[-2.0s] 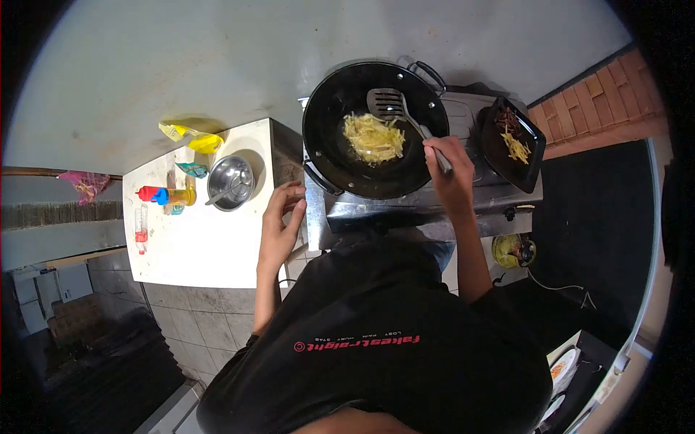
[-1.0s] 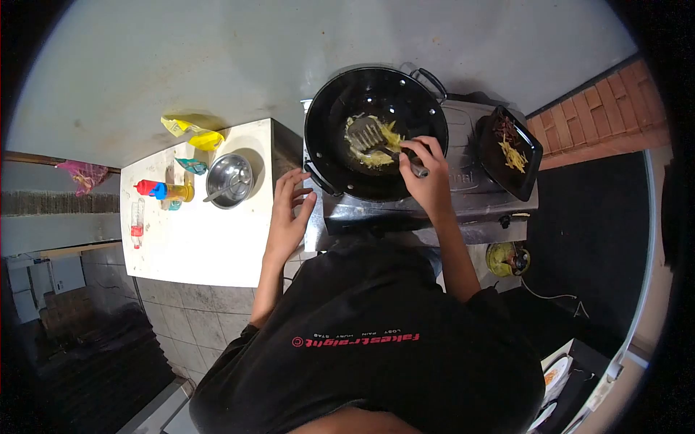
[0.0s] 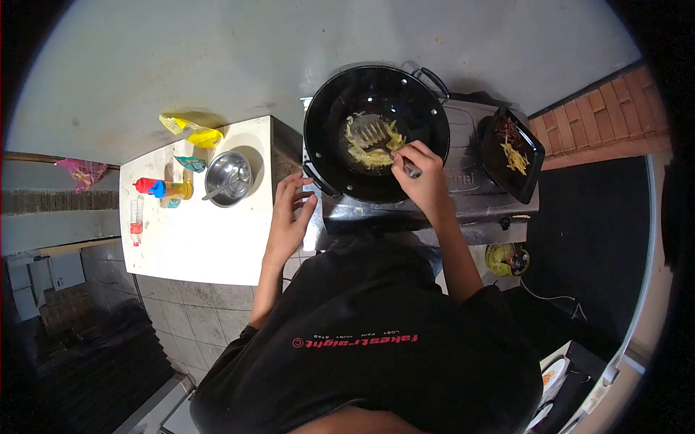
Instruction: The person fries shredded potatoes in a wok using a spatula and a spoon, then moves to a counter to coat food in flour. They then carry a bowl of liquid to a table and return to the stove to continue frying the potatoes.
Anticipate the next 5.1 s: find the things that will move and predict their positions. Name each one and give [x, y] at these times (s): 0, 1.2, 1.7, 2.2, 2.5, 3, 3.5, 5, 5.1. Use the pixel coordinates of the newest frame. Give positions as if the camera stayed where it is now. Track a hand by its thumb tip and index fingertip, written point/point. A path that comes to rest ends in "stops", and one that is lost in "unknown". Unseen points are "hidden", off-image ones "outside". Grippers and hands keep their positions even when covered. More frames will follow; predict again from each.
metal slotted spatula: [386, 146] [403, 161] [403, 161] [445, 194] [404, 187] [416, 212] [427, 196] [468, 432] [468, 432]
left hand: [315, 198]/[311, 180] [293, 193]/[293, 180] [310, 221]/[317, 223] [342, 240]/[353, 237] [309, 253]/[323, 247] [285, 250]/[300, 244] [279, 238]/[295, 233] [464, 432]/[470, 429] outside
right hand: [397, 158]/[400, 154] [406, 183]/[416, 173] [430, 190]/[437, 182] [437, 182]/[441, 166] [409, 148]/[408, 147] [441, 165]/[436, 165] [445, 163]/[439, 161] outside outside

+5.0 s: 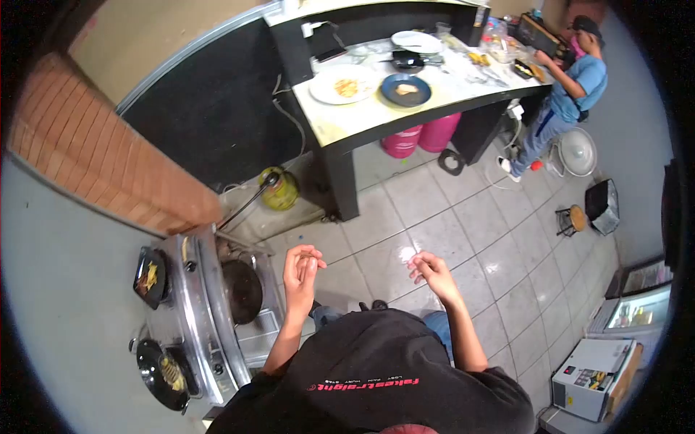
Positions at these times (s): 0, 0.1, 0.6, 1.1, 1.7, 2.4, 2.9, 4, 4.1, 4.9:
pale tempeh slices: [405, 89] [405, 89] [405, 89] [405, 89] [405, 89] [403, 92] [404, 94] [405, 81] [406, 77] [420, 72]
left hand: [314, 260]/[311, 249] [341, 241]/[339, 232] [366, 142]/[367, 142] [385, 96]/[375, 98] [388, 109]/[379, 104] [393, 100]/[384, 97] [393, 102]/[384, 97] [393, 105]/[383, 101] [393, 104]/[384, 100] [401, 101]/[393, 98]
right hand: [413, 261]/[407, 266] [442, 254]/[435, 258] [436, 171]/[430, 173] [447, 108]/[443, 110] [429, 80]/[423, 72] [413, 90]/[405, 82] [412, 91]/[401, 82] [414, 78]/[409, 74] [414, 75]/[410, 71] [426, 72]/[424, 67]

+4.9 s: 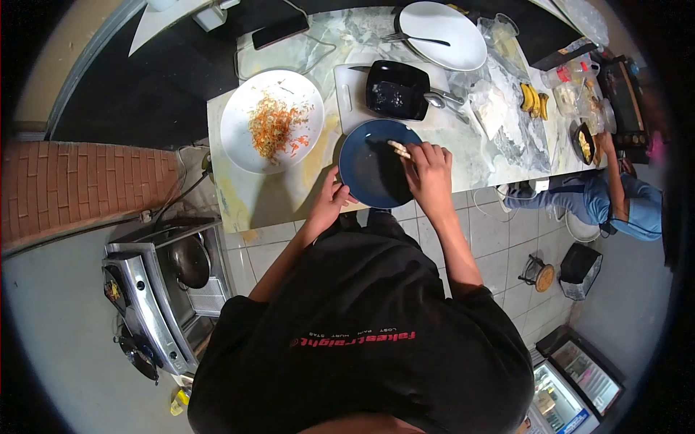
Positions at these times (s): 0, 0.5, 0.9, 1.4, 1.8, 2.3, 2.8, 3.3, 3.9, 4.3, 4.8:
pale tempeh slices: [400, 149] [401, 151] [403, 150] [407, 150] [412, 151] [408, 163] [393, 162] [385, 159] [378, 162] [369, 168] [360, 164]
left hand: [347, 187]/[342, 167] [349, 186]/[342, 165] [349, 186]/[343, 165] [349, 187]/[343, 166] [348, 186]/[344, 168] [342, 169]/[336, 153] [387, 152]/[388, 155] [370, 146]/[372, 146] [366, 147]/[374, 147] [360, 154]/[367, 153] [348, 157]/[355, 152]
right hand: [407, 163]/[409, 149] [410, 161]/[412, 149] [414, 163]/[415, 153] [413, 164]/[417, 154] [414, 161]/[417, 151] [417, 163]/[408, 156] [402, 166]/[407, 159] [398, 162]/[401, 156] [389, 152]/[389, 148] [372, 166]/[379, 155] [351, 179]/[361, 155]

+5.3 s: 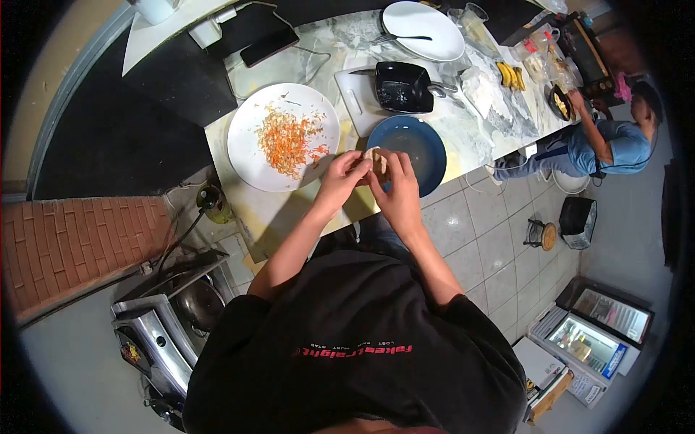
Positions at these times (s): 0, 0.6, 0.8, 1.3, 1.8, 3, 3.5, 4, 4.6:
blue bowl: [406, 156] [406, 156] [406, 156] [408, 157] [412, 154] [406, 165] [389, 205] [369, 325] outside
pale tempeh slices: [377, 163] [389, 157] [403, 142] [438, 41] [426, 48] [432, 50] [432, 50] [432, 50] hidden
left hand: [367, 160]/[372, 157] [383, 154]/[384, 144] [365, 145]/[361, 139] [367, 180]/[361, 179] [375, 181]/[369, 179] [376, 180]/[374, 178] [359, 239]/[360, 239] [354, 356]/[352, 347] outside
right hand: [375, 174]/[381, 151] [395, 161]/[394, 153] [412, 145]/[412, 139] [451, 46]/[449, 40] [441, 49]/[438, 39] [439, 161]/[426, 145] [424, 184]/[406, 173] [394, 289]/[373, 284] [339, 425]/[327, 423]

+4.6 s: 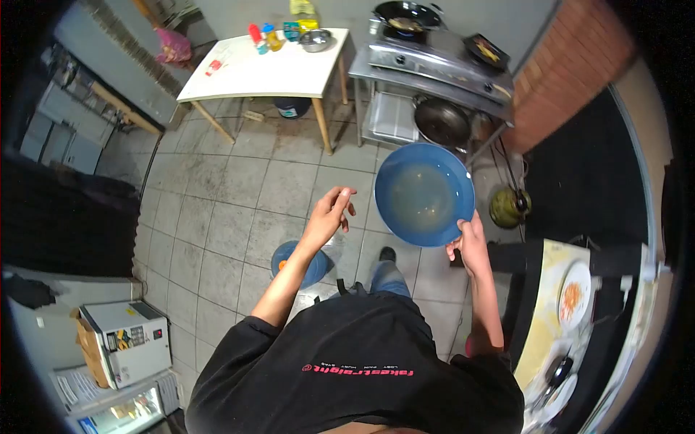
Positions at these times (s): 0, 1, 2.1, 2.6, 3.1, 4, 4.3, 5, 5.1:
blue bowl: [425, 194] [219, 67] [194, 59] [210, 54] stops
left hand: [347, 190]/[356, 193] [171, 118]/[180, 119] [157, 76]/[160, 76] [160, 76]/[163, 74] [160, 80]/[163, 79] [174, 62]/[174, 66] [196, 91]/[199, 95] [279, 95]/[282, 96] [287, 91]/[290, 93]
right hand: [462, 221]/[458, 206] [240, 58]/[238, 57] [199, 63]/[205, 59] [208, 62]/[214, 61] [212, 63]/[218, 62] [177, 80]/[183, 79] [204, 166]/[213, 177] [267, 183]/[271, 182] [277, 179]/[280, 177]

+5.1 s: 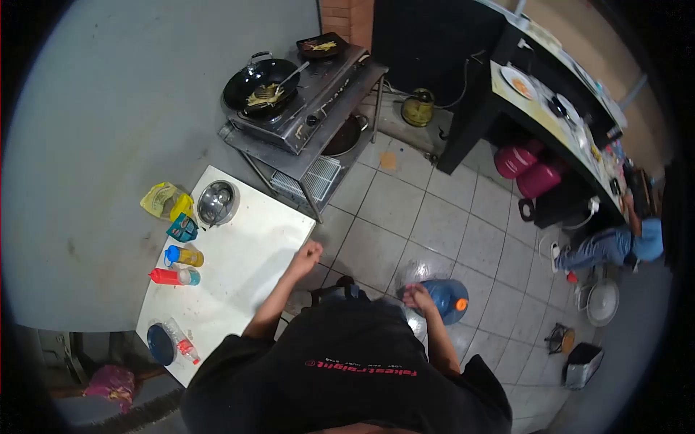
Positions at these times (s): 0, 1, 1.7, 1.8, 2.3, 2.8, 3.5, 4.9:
metal slotted spatula: [280, 85] [280, 85] [280, 81] [277, 75] [261, 51] [265, 52] [266, 72] [270, 79]
left hand: [322, 252]/[321, 250] [299, 146]/[305, 147] [262, 130]/[268, 130] [264, 126]/[269, 126] [258, 113]/[263, 113] [256, 108]/[261, 110] [262, 108]/[266, 109] [263, 115]/[268, 115]
right hand: [410, 291]/[407, 288] [337, 67]/[330, 71] [297, 67]/[297, 65] [290, 60]/[289, 61] [265, 41]/[264, 40] [259, 46]/[258, 45] [269, 59]/[268, 63] [291, 78]/[279, 74]

